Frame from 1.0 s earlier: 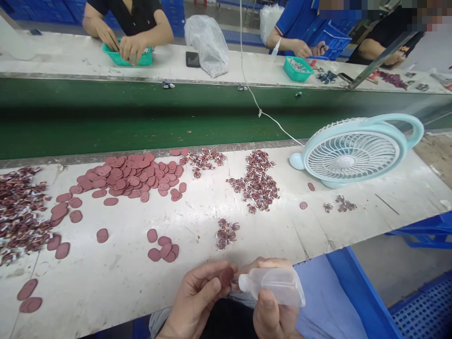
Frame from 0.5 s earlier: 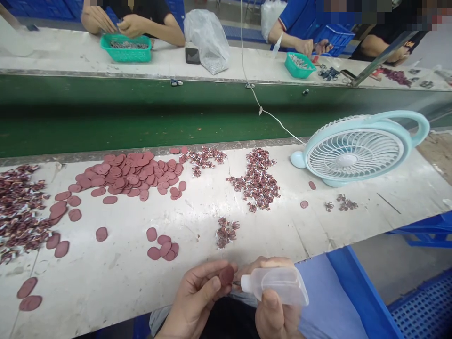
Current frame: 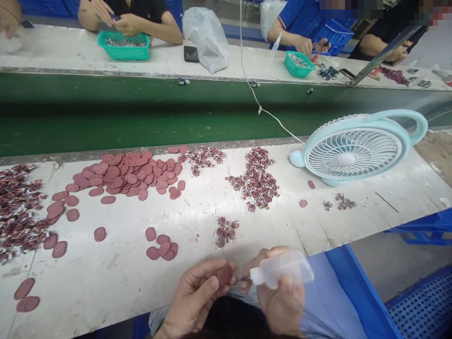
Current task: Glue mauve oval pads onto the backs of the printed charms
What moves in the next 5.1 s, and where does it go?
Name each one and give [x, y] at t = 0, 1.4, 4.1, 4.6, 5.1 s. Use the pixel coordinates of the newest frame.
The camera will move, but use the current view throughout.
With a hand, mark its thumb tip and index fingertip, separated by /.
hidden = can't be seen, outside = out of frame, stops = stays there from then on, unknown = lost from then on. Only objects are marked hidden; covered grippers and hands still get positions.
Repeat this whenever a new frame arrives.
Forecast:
clear plastic glue bottle: [282, 270] [277, 232] stops
mauve oval pad: [225, 275] [205, 272] [322, 256] hidden hidden
mauve oval pad: [164, 249] [164, 249] hidden hidden [223, 289]
dark red printed charm: hidden [239, 257] [322, 256] hidden hidden
left hand: [224, 272]/[225, 262] [203, 273]/[204, 259] unknown
right hand: [291, 265]/[259, 249] [239, 268]/[233, 258] [317, 249]/[320, 249] [326, 246]/[328, 246] [307, 243]/[273, 236]

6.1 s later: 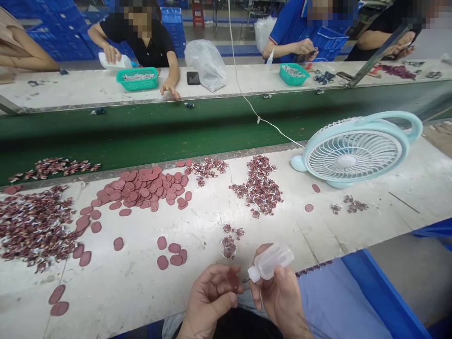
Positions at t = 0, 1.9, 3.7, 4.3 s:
clear plastic glue bottle: [272, 262] [273, 280] [282, 238] [282, 238]
mauve oval pad: [234, 280] [231, 282] [236, 292] [240, 294]
left hand: [239, 292]/[229, 274] [231, 279]/[228, 270] [235, 294]/[231, 291] [238, 299]/[236, 305]
right hand: [271, 269]/[263, 255] [253, 295]/[249, 269] [237, 304]/[234, 291] [242, 305]/[243, 299]

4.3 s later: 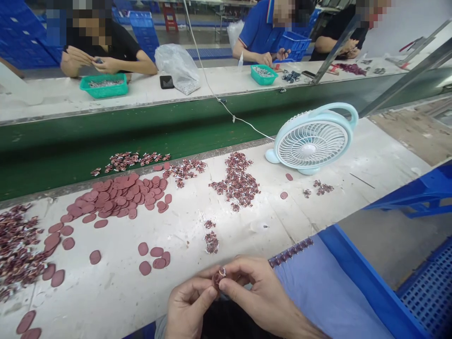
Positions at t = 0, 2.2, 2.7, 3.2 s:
bunch of printed charms: [129, 161] [129, 161] [182, 145] [177, 143]

